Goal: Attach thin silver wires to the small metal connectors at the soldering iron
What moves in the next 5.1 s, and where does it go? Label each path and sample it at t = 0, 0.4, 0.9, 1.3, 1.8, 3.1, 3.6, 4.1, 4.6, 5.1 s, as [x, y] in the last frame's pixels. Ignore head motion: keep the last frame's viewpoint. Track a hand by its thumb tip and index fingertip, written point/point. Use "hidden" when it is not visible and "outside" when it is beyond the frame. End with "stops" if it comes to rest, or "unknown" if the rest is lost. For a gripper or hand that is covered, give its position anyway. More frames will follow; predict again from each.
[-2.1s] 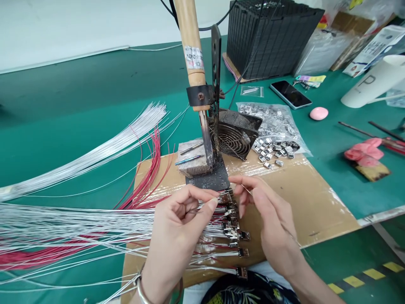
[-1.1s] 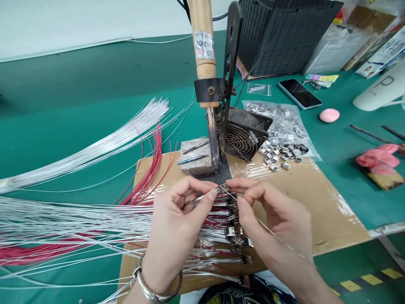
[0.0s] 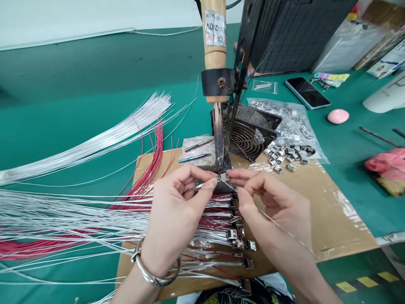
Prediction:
right hand: [238, 193]/[243, 205] [237, 193]/[242, 206] [237, 191]/[242, 201] [238, 190]/[245, 202] [238, 190]/[244, 202] [238, 189]/[243, 200] [238, 190]/[242, 201] [237, 189]/[240, 200] [237, 188]/[239, 198] [236, 188]/[237, 197]

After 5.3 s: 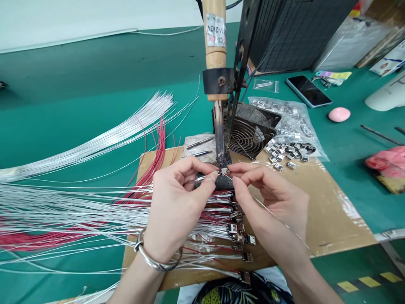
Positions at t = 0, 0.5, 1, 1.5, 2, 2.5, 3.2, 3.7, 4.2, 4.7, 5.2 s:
thin silver solder wire: [269, 211] [268, 212] [267, 214] [278, 214] [271, 211] [267, 210] [268, 211] [272, 209] [282, 211] [275, 209] [270, 209]
small metal connector with white wires: [224, 171] [225, 171] [224, 172] [230, 191] [227, 179] [223, 171] [225, 172] [230, 191] [231, 198] [233, 198] [227, 201]
left hand: [220, 174]/[219, 177] [221, 174]/[220, 177] [220, 176]/[221, 179] [226, 194]/[224, 197] [223, 182]/[220, 184] [219, 177]/[218, 179] [220, 177]/[220, 179] [222, 195]/[223, 197] [210, 204]/[216, 209] [213, 208]/[219, 213] [221, 201]/[216, 215]
right hand: [237, 181]/[238, 191] [236, 182]/[237, 191] [233, 183]/[234, 190] [252, 177]/[234, 191] [246, 187]/[249, 197] [239, 185]/[243, 194] [240, 185]/[243, 195] [238, 176]/[234, 205] [232, 183]/[239, 215] [234, 192]/[235, 202] [229, 196]/[230, 207]

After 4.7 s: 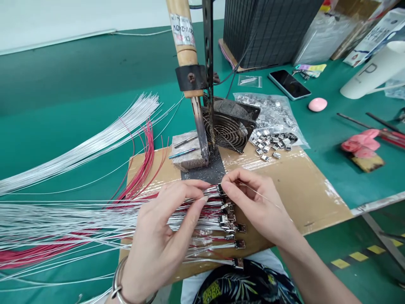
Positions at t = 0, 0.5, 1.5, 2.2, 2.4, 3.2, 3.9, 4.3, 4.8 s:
thin silver solder wire: [259, 195] [255, 196] [261, 199] [249, 193] stops
small metal connector with white wires: [221, 189] [215, 193] [212, 178] [210, 169] [209, 167] [209, 162] stops
left hand: [202, 201]/[207, 205] [209, 194]/[204, 206] [207, 180]/[202, 190] [207, 173]/[201, 181] [207, 170]/[201, 178] [206, 167]/[200, 174] stops
right hand: [221, 184]/[223, 193] [216, 188]/[218, 198] [238, 174]/[228, 163] [230, 174]/[231, 185] [224, 176]/[229, 186] [224, 175]/[229, 184] [224, 174]/[228, 183] [223, 173]/[226, 182] [223, 173]/[225, 182]

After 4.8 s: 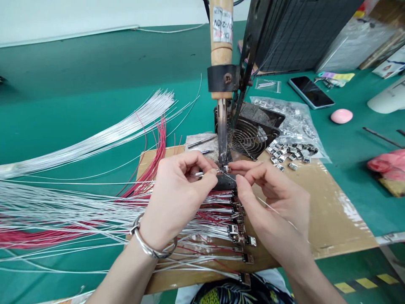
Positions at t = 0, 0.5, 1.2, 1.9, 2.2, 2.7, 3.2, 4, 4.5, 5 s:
thin silver solder wire: [268, 206] [269, 207] [268, 208] [268, 208] [268, 208] [268, 208] [268, 207] [268, 207] [278, 203] [272, 207]
small metal connector with white wires: [225, 168] [225, 168] [225, 169] [225, 168] [225, 169] [225, 169] [225, 169] [226, 170] [225, 179] [227, 191]
left hand: [222, 174]/[217, 180] [223, 172]/[218, 179] [219, 175]/[218, 181] [221, 173]/[217, 180] [220, 174]/[217, 182] [219, 174]/[217, 182] [220, 174]/[218, 181] [221, 175]/[218, 182] [221, 182]/[217, 189] [222, 191]/[216, 200]
right hand: [239, 181]/[241, 192] [239, 180]/[242, 191] [237, 181]/[240, 191] [237, 179]/[240, 190] [237, 181]/[240, 190] [237, 180]/[240, 190] [236, 180]/[238, 190] [236, 177]/[238, 187] [254, 173]/[252, 181] [238, 188]/[232, 194]

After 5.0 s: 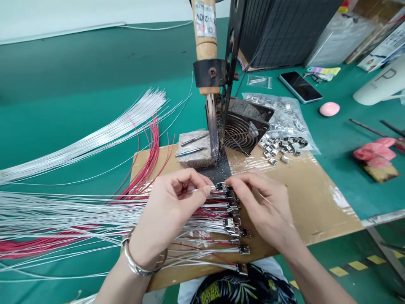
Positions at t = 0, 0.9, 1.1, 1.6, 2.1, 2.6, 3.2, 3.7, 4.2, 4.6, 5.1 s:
thin silver solder wire: [265, 198] [255, 196] [255, 196] [263, 202] [264, 202] [262, 202] [272, 207] [263, 204] [262, 202] stops
small metal connector with white wires: [221, 186] [224, 192] [224, 192] [225, 192] [225, 193] [224, 192] [223, 181] [220, 171] [219, 168] stops
single red wire: hidden [173, 145] [161, 136] [206, 192] [214, 192] [215, 191] [213, 181] [211, 170] [210, 167] stops
left hand: [216, 186]/[211, 195] [175, 149]/[175, 150] [168, 139]/[164, 143] [207, 196]/[202, 200] [214, 193]/[213, 199] [218, 191]/[216, 197] [217, 180]/[214, 186] [215, 171]/[213, 176] [213, 168]/[211, 173] [212, 168]/[211, 173] [209, 169]/[212, 172]
right hand: [232, 182]/[226, 189] [230, 188]/[229, 198] [229, 188]/[230, 198] [230, 187]/[230, 198] [229, 188]/[229, 198] [229, 188]/[229, 199] [248, 184]/[250, 198] [237, 183]/[243, 193] [236, 182]/[241, 191] [235, 182]/[240, 192] [234, 183]/[237, 191]

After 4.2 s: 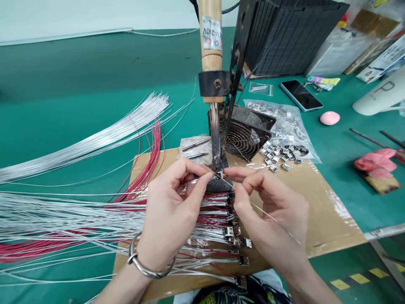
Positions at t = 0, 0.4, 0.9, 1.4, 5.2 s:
left hand: [214, 175]/[212, 181] [213, 175]/[212, 180] [210, 176]/[213, 179] [210, 176]/[213, 180] [90, 108]/[92, 113]

